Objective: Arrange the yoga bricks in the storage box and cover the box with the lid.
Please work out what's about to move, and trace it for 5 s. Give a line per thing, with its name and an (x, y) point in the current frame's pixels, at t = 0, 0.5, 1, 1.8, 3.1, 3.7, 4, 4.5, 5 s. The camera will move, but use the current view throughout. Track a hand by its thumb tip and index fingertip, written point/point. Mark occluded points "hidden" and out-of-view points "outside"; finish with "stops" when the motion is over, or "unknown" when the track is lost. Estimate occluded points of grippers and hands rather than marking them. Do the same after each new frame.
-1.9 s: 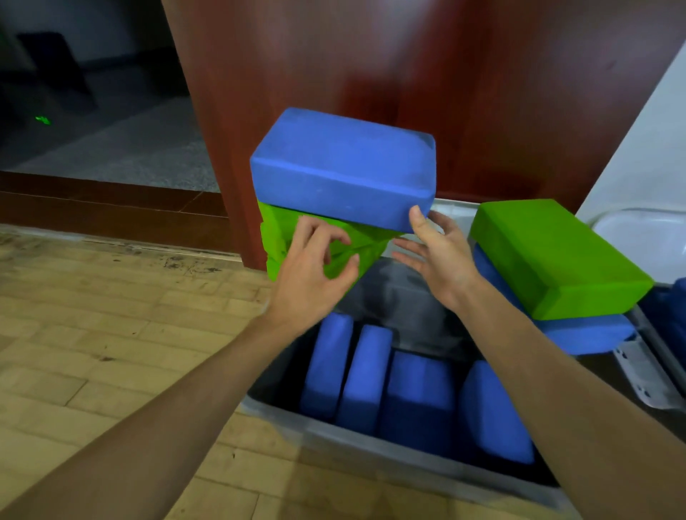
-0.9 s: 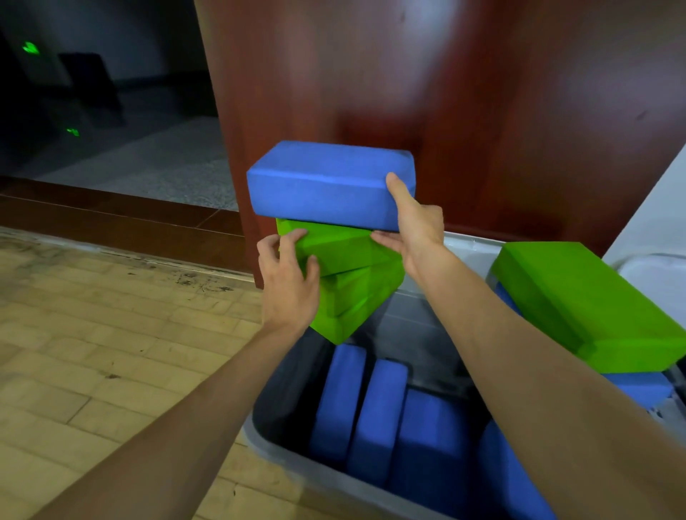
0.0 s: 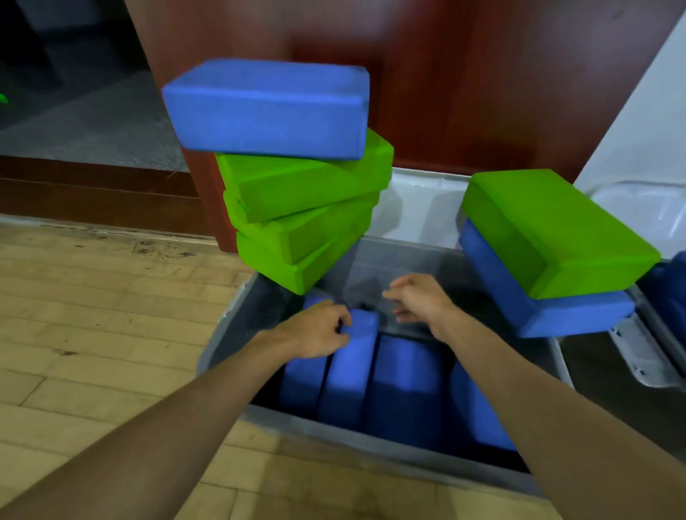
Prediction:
blue yoga brick: (270, 108) (270, 108) (270, 108) (270, 108) (270, 108) (270, 108) (284, 109) (336, 95) (424, 131)
green yoga brick: (305, 177) (305, 177) (305, 177) (305, 177) (305, 177) (305, 177) (305, 177) (305, 177) (289, 157)
blue yoga brick: (304, 370) (315, 352) (316, 352) (321, 322) (286, 312) stops
blue yoga brick: (349, 367) (353, 367) (354, 360) (355, 322) (328, 309) stops
left hand: (346, 334)/(348, 322) (318, 368)/(290, 345) (318, 325)/(313, 329) (314, 305)/(300, 307) (331, 275)/(339, 283) (221, 97)/(190, 50) (221, 98)/(199, 80) (213, 91)/(204, 62) (256, 151)/(244, 181)
right hand: (382, 295)/(389, 291) (348, 391)/(361, 378) (356, 330)/(364, 338) (361, 314)/(364, 315) (392, 291)/(400, 299) (378, 101)/(407, 136) (351, 91)/(361, 118) (403, 99)/(413, 120) (465, 173)/(463, 174)

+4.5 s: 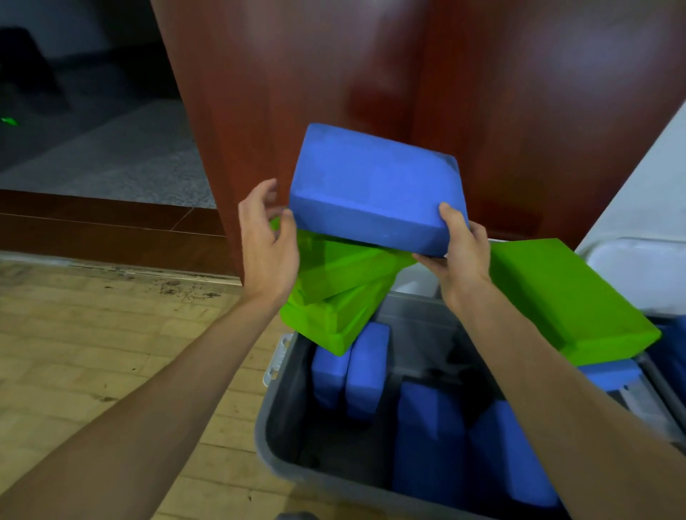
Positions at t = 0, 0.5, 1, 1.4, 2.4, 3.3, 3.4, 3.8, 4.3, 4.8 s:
blue yoga brick: (376, 190) (455, 225) (550, 196) (550, 260) (458, 389) (468, 371) (467, 367) (463, 342) (437, 307) (422, 303)
green yoga brick: (343, 261) (336, 244) (411, 242) (415, 370) (382, 409) (403, 424) (403, 423) (400, 436) stops
left hand: (284, 208)/(275, 183) (310, 244)/(294, 262) (389, 222)/(358, 234) (424, 325)/(382, 320) (404, 393)/(354, 355) (430, 429)/(371, 388) (431, 419)/(369, 379) (434, 340)/(427, 338) (460, 330)/(416, 297) (439, 354)/(405, 291)
right hand: (440, 207)/(446, 217) (496, 271)/(493, 269) (646, 246)/(628, 238) (676, 242)/(679, 240) (452, 383)/(500, 369) (466, 375)/(524, 352) (464, 375)/(522, 349) (453, 350)/(510, 330) (484, 387)/(471, 388) (456, 402)/(457, 390)

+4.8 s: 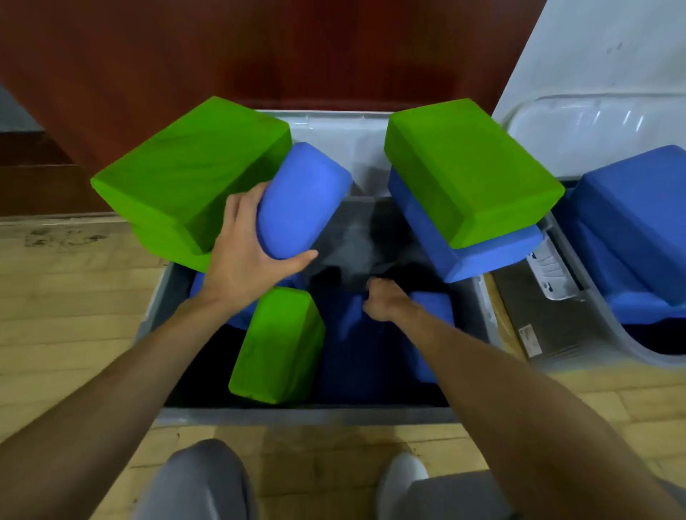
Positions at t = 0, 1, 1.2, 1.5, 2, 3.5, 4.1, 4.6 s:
blue yoga brick: (302, 201) (287, 210) (287, 212) (289, 219) (287, 219) (299, 222) (280, 218) (281, 205)
blue yoga brick: (356, 352) (351, 352) (350, 352) (349, 354) (347, 355) (349, 287) (359, 344) (354, 370)
left hand: (317, 256)/(270, 186) (302, 258)/(250, 200) (302, 262)/(252, 203) (304, 274)/(251, 215) (304, 274)/(252, 215) (314, 276)/(262, 215) (304, 268)/(251, 212) (309, 254)/(250, 189)
right hand: (368, 303)/(371, 291) (359, 317)/(365, 282) (355, 316)/(372, 281) (355, 317)/(369, 286) (359, 325)/(374, 279) (343, 285)/(391, 263) (332, 348)/(395, 309) (364, 244)/(361, 263)

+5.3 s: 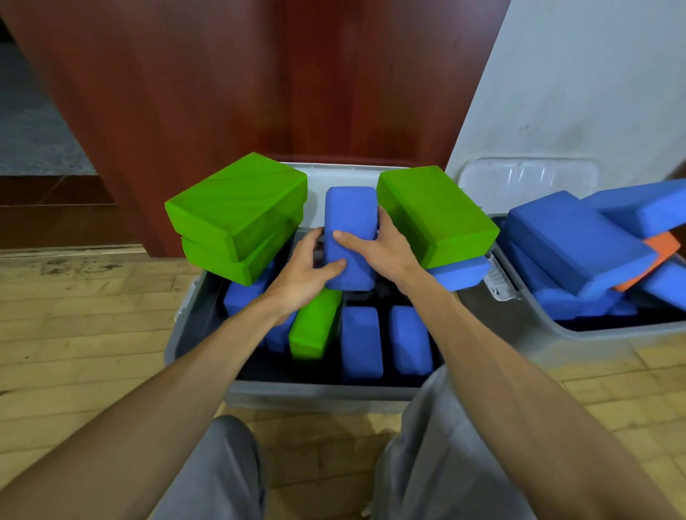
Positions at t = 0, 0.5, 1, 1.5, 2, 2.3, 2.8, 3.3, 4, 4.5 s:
blue yoga brick: (350, 236) (361, 260) (357, 262) (358, 261) (359, 258) (358, 262) (358, 264) (358, 262) (362, 266) (351, 258)
green yoga brick: (315, 325) (315, 325) (324, 317) (319, 309) (319, 301) (320, 307) (323, 309) (322, 284) (315, 288) (315, 288)
left hand: (345, 262)/(335, 233) (307, 320)/(305, 321) (325, 337)/(301, 318) (350, 330)/(337, 324) (347, 333)/(343, 313) (325, 327)/(302, 312) (337, 337)/(300, 308) (334, 295)/(305, 284) (314, 274)/(321, 265) (238, 267)/(221, 208)
right hand: (333, 231)/(360, 212) (353, 253)/(378, 246) (347, 250)/(381, 212) (342, 249)/(378, 208) (347, 239)/(373, 221) (347, 249)/(364, 234) (362, 271)/(360, 258) (358, 270)/(352, 247) (364, 280)/(362, 269) (270, 260)/(268, 253)

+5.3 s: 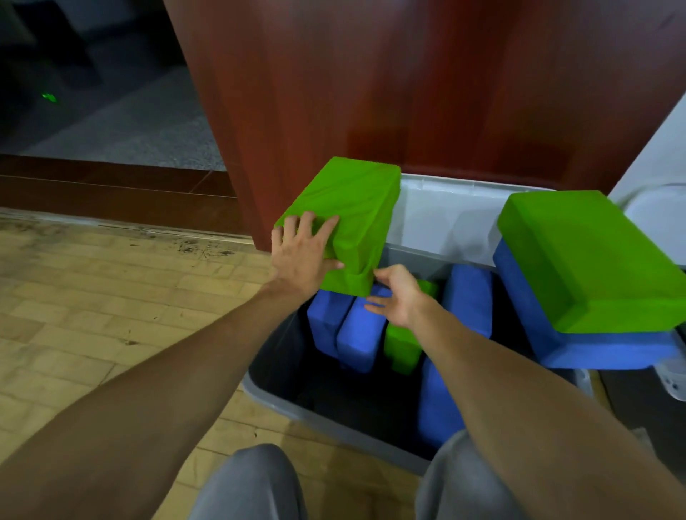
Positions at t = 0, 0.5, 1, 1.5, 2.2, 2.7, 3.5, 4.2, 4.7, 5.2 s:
green yoga brick: (341, 211) (340, 212) (315, 186) (361, 170) (370, 344) (388, 375) (399, 387) stops
green yoga brick: (352, 277) (352, 277) (352, 277) (352, 277) (352, 277) (352, 277) (352, 277) (352, 277) (352, 277) (356, 248)
blue yoga brick: (327, 319) (327, 319) (327, 319) (327, 319) (327, 319) (327, 319) (327, 319) (332, 312) (320, 301) (320, 301)
left hand: (343, 263)/(334, 212) (330, 286)/(323, 217) (299, 262)/(288, 193) (350, 240)/(318, 181) (406, 300)/(370, 280) (417, 367)/(376, 349) (344, 338)/(340, 344) (333, 314)/(326, 313) (306, 321)/(310, 310) (358, 323)/(347, 342)
right hand: (371, 276)/(365, 272) (361, 259)/(362, 267) (340, 273)/(345, 278) (427, 239)/(414, 254) (408, 297)/(400, 316) (413, 300)/(416, 324) (399, 336)/(404, 329) (378, 305)/(393, 287) (367, 252)/(363, 282) (394, 258)/(402, 262)

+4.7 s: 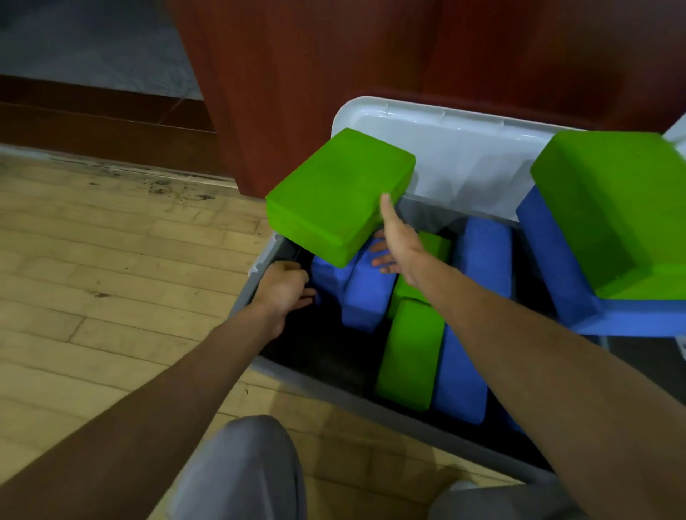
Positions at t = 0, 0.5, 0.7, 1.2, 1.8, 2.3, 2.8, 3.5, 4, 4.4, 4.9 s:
green yoga brick: (341, 194) (397, 186) (415, 195) (408, 198) (354, 285) (321, 348) (354, 354) (369, 350) (403, 371) stops
green yoga brick: (613, 212) (613, 212) (613, 212) (613, 212) (613, 212) (613, 212) (613, 212) (613, 212) (614, 210) (601, 213) (520, 158)
blue yoga brick: (369, 287) (368, 290) (371, 287) (378, 281) (393, 259) stops
left hand: (302, 277)/(305, 266) (361, 282)/(346, 301) (370, 277)/(354, 286) (375, 258)/(353, 273) (321, 203)/(326, 189) (320, 203)/(354, 234) (364, 306)/(353, 283) (365, 326)/(358, 298) (550, 233)/(550, 224) (673, 243)/(628, 205) (516, 100)/(493, 143)
right hand: (376, 199)/(368, 235) (413, 206)/(418, 212) (439, 207)/(439, 217) (439, 195)/(436, 218) (418, 202)/(413, 221) (366, 187)/(364, 217) (378, 280)/(389, 287) (402, 301)/(397, 297) (637, 204)/(652, 173) outside (620, 109)/(664, 98)

